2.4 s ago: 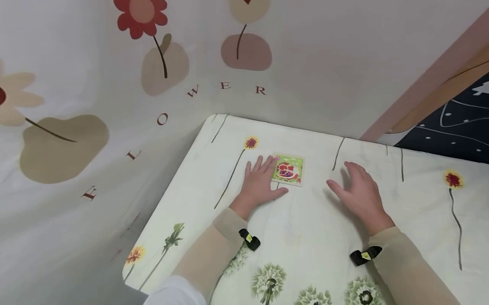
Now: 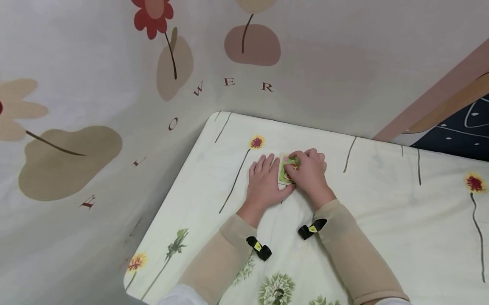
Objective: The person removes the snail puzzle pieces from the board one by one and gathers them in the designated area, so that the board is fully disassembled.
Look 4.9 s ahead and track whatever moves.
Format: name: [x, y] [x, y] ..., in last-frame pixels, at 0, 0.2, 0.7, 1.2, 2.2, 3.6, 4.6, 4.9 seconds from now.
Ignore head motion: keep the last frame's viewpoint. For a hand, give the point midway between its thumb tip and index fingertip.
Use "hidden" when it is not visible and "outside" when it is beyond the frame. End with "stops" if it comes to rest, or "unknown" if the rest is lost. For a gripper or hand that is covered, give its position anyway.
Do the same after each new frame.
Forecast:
green corner puzzle piece with pink mark: [286, 158] [286, 159] [287, 158] [288, 160] [307, 162] [327, 167] stops
right hand: [282, 161] [282, 161] [282, 161] [280, 160] [300, 163] [323, 168] stops

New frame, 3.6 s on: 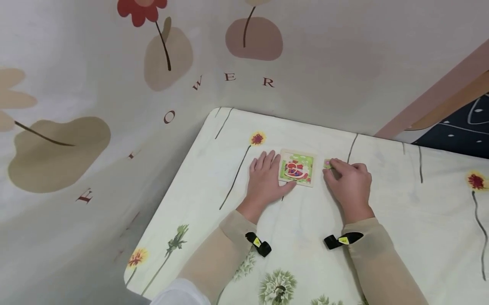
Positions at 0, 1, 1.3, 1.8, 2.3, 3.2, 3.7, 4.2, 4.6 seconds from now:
right hand: [324, 165] [325, 165] [326, 162] [327, 162] [323, 160] [299, 160] [294, 161] stops

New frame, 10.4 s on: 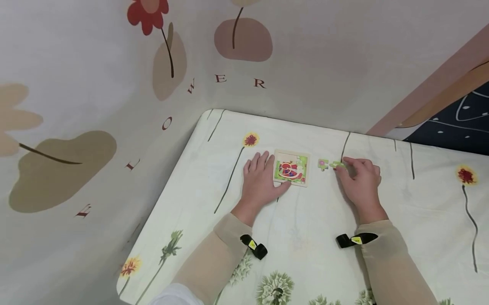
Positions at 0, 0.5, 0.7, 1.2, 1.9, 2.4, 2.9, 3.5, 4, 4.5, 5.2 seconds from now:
right hand: [335, 163] [306, 163] [300, 163] [297, 162] [296, 161] [296, 161] [296, 161] [296, 160] [295, 160] stops

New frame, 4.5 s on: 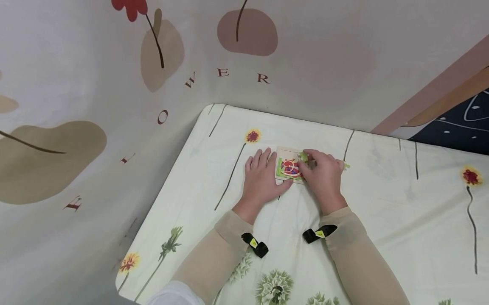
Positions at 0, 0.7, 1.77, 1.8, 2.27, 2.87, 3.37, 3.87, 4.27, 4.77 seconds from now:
green corner puzzle piece: [304, 157] [304, 158] [315, 159] [316, 160] [335, 164] [352, 166] [358, 168] stops
right hand: [296, 157] [295, 160] [310, 163] [311, 163] [329, 168] [347, 169] [352, 171] stops

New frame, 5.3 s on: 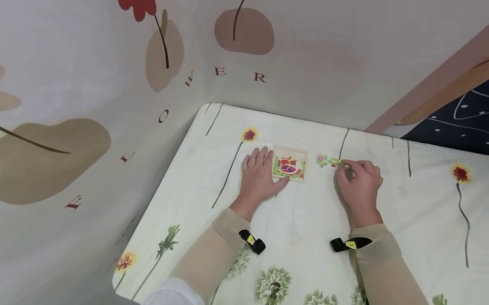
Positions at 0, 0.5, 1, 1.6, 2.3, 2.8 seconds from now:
right hand: [336, 165] [305, 163] [284, 164] [276, 162] [275, 162] unknown

